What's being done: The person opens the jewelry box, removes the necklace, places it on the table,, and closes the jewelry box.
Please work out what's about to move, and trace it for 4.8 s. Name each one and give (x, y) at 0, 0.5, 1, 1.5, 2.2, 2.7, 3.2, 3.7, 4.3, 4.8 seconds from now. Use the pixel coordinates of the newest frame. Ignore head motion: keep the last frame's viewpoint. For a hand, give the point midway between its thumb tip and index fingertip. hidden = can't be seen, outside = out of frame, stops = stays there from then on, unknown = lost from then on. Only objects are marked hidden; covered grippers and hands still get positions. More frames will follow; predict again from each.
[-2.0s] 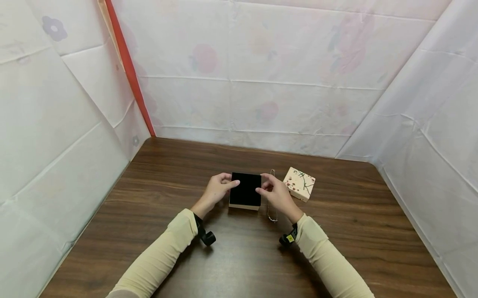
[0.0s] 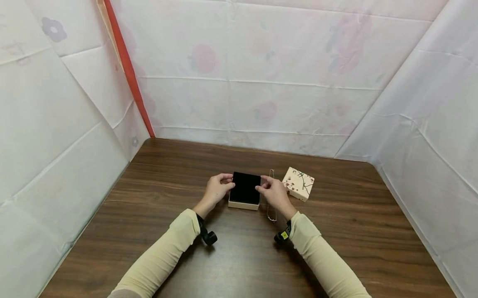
left hand: (227, 181) (227, 182) (229, 182) (230, 185) (231, 187) (233, 192) (232, 192) (233, 192) (232, 189) (230, 183)
right hand: (251, 182) (251, 182) (247, 186) (246, 189) (244, 191) (244, 195) (244, 195) (246, 195) (247, 194) (251, 190)

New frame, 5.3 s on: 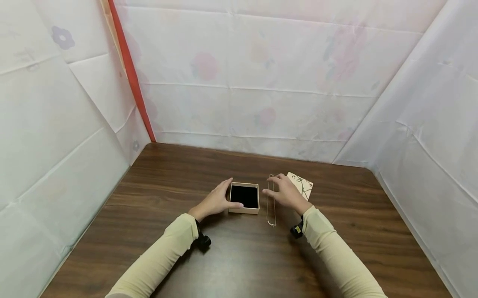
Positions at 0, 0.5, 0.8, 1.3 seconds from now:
right hand: (259, 186) (273, 183) (282, 184) (289, 187)

